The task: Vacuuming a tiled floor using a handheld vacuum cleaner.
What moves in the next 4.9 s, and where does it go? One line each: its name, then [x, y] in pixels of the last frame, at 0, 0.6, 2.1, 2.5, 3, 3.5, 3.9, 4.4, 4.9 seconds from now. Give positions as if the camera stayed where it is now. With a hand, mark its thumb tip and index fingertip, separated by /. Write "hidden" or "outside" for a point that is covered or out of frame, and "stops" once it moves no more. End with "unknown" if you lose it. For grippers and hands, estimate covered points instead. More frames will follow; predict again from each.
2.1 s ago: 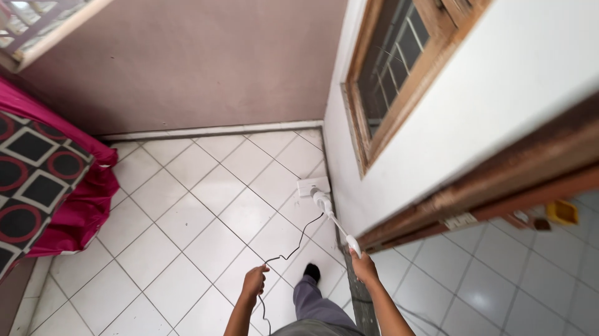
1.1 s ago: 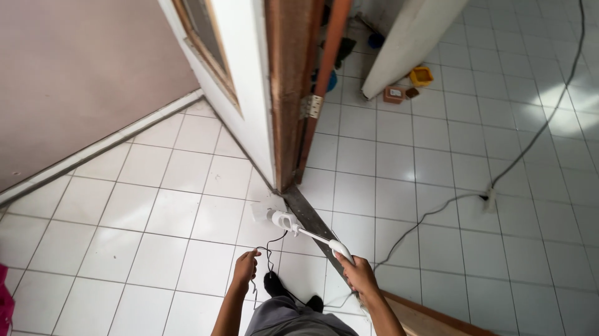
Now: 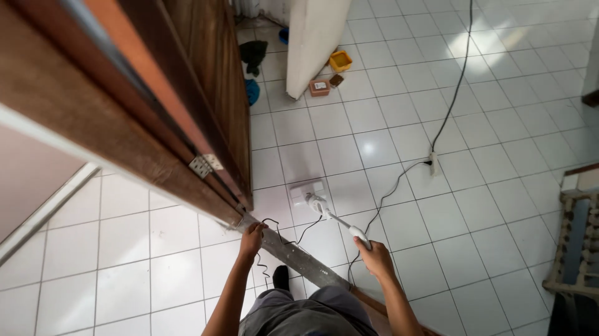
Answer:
white stick vacuum cleaner: [319, 205] [313, 146] [300, 104] [310, 101] [316, 101] [306, 99] [282, 101] [261, 94] [259, 91]
thin black vacuum power cord: [275, 226] [284, 168] [249, 108] [258, 109] [259, 125] [289, 140] [286, 130] [252, 132] [253, 126]
left hand: [262, 223]/[268, 227] [271, 157]/[276, 159] [220, 100]/[219, 105] [229, 105]/[230, 110] [219, 116]/[218, 124] [259, 135]/[257, 139] [286, 136]/[287, 139] [233, 134]/[234, 145] [229, 133]/[232, 136]
right hand: [356, 236]/[364, 256] [343, 155]/[355, 170] [317, 87]/[326, 92] [327, 84]/[335, 88] [339, 91]/[346, 96] [335, 89]/[344, 96] [323, 103]/[330, 106] [296, 94]/[305, 98] [295, 90]/[303, 93]

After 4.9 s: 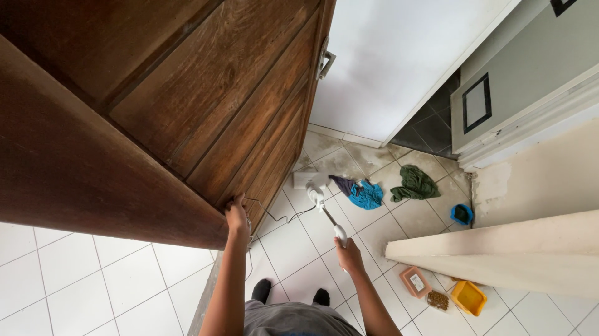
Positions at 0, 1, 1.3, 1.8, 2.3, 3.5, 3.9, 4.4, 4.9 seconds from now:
white stick vacuum cleaner: [316, 196] [319, 197] [317, 205] [321, 225] [320, 200] outside [265, 335] outside outside
thin black vacuum power cord: [265, 213] [265, 214] [264, 219] [269, 226] [255, 274] outside outside outside outside
left hand: [242, 194]/[242, 198] [244, 197]/[245, 204] [241, 198]/[240, 206] [247, 226]/[249, 230] [245, 288]/[252, 295] outside outside outside outside
right hand: [335, 237]/[341, 246] [334, 232]/[341, 235] [337, 244]/[344, 246] [343, 261]/[349, 266] [333, 239]/[339, 248] outside outside outside outside

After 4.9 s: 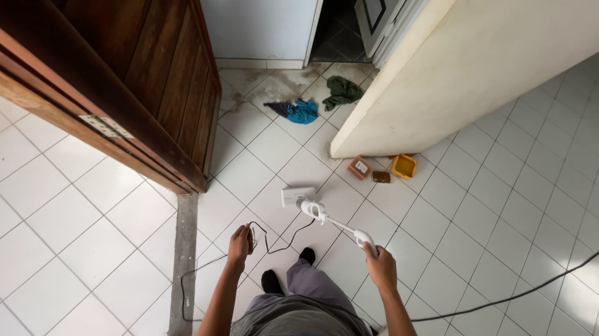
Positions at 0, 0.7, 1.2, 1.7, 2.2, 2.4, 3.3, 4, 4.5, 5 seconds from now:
white stick vacuum cleaner: [314, 210] [320, 155] [326, 120] [310, 95] [275, 67] [270, 49] [271, 47] [264, 36] [270, 48] [287, 83]
thin black vacuum power cord: [260, 230] [267, 188] [287, 148] [280, 130] [252, 104] [246, 86] [252, 92] [245, 80] [251, 87] [268, 101]
blue and purple rag: [297, 111] [297, 111] [297, 111] [297, 111] [297, 111] [297, 111] [297, 111] [297, 111] [297, 111] [300, 88]
left hand: [247, 224]/[250, 237] [255, 189]/[259, 199] [272, 148]/[279, 156] [268, 131]/[276, 137] [242, 105]/[251, 111] [242, 92]/[250, 96] [239, 89]/[245, 94] [237, 90]/[243, 93] [241, 93]/[246, 97] [255, 90]/[258, 96]
right hand: [365, 243]/[366, 260] [357, 179]/[358, 195] [364, 142]/[369, 154] [348, 109]/[353, 121] [310, 77]/[317, 89] [295, 62]/[302, 73] [297, 60]/[300, 72] [284, 54]/[288, 67] [302, 72]/[307, 82] [333, 104]/[336, 119]

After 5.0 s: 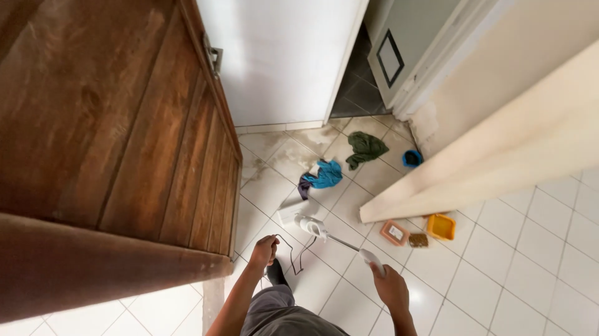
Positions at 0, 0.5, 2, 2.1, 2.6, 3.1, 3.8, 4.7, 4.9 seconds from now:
white stick vacuum cleaner: [312, 227] [332, 282] outside outside outside [499, 331] [504, 314] [511, 304] [522, 293]
thin black vacuum power cord: [289, 248] [284, 307] [331, 321] [343, 323] [368, 328] [403, 305] [421, 283] [424, 268] [430, 255]
blue and purple rag: [321, 177] [338, 169] stops
left hand: [273, 235]/[277, 244] [265, 277]/[270, 286] [322, 304]/[322, 315] [329, 306]/[329, 318] [357, 303]/[352, 313] [378, 292]/[374, 301] [410, 258]/[405, 266] [412, 245]/[407, 253] [405, 238]/[401, 246]
right hand: [373, 263]/[378, 276] outside outside outside outside outside outside outside outside

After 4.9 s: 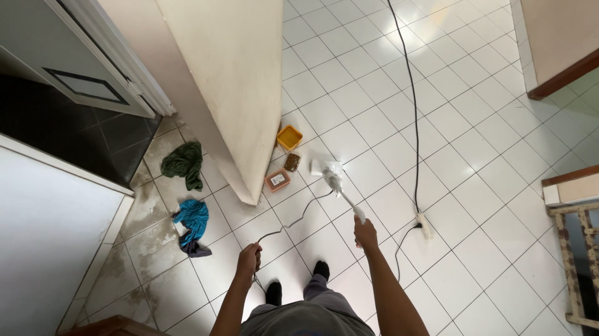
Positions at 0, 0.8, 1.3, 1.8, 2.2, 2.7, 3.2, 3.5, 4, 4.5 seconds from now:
white stick vacuum cleaner: [334, 182] [333, 240] [335, 234] [338, 209] [347, 254] [377, 324] [405, 310] [417, 275] [426, 229] [446, 197]
thin black vacuum power cord: [280, 231] [277, 266] [283, 270] [286, 245] [291, 284] [317, 332] [341, 312] [351, 279] [363, 244] [392, 209]
left hand: [256, 243]/[260, 251] [266, 249]/[268, 257] [270, 255]/[275, 261] [265, 253]/[269, 263] [269, 266]/[270, 275] [305, 299]/[308, 309] [335, 277]/[337, 285] [337, 253]/[338, 262] [346, 225]/[347, 233] [373, 186]/[375, 194]
right hand: [356, 214]/[356, 226] [376, 295]/[378, 304] [366, 287]/[366, 298] [358, 273]/[361, 281] [382, 320]/[379, 335] outside outside outside [460, 298]/[456, 323] [487, 258]/[483, 282]

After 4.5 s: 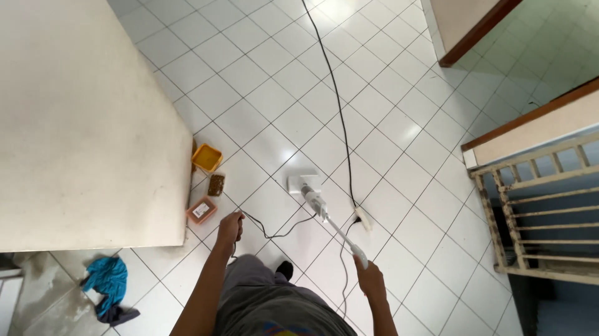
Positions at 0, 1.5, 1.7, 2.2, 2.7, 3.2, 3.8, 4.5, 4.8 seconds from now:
white stick vacuum cleaner: [315, 202] [301, 112] [305, 125] [320, 159] [326, 167] [321, 140] [277, 104] [310, 136] [326, 151]
thin black vacuum power cord: [263, 231] [263, 147] [268, 159] [276, 186] [284, 195] [283, 176] [264, 169] [284, 182] [290, 186]
left hand: [239, 212]/[243, 220] [250, 149]/[253, 155] [250, 155]/[253, 161] [255, 166]/[257, 172] [255, 174]/[258, 180] [262, 163]/[266, 170] [251, 182]/[258, 187] [258, 174]/[264, 178] [258, 174]/[264, 179]
right hand: [354, 254]/[358, 274] [328, 149]/[331, 168] [334, 165]/[337, 184] [367, 203]/[373, 222] [387, 202]/[405, 216] [378, 166]/[391, 180] [318, 116]/[328, 129] [368, 148]/[380, 162] [392, 159]/[401, 174]

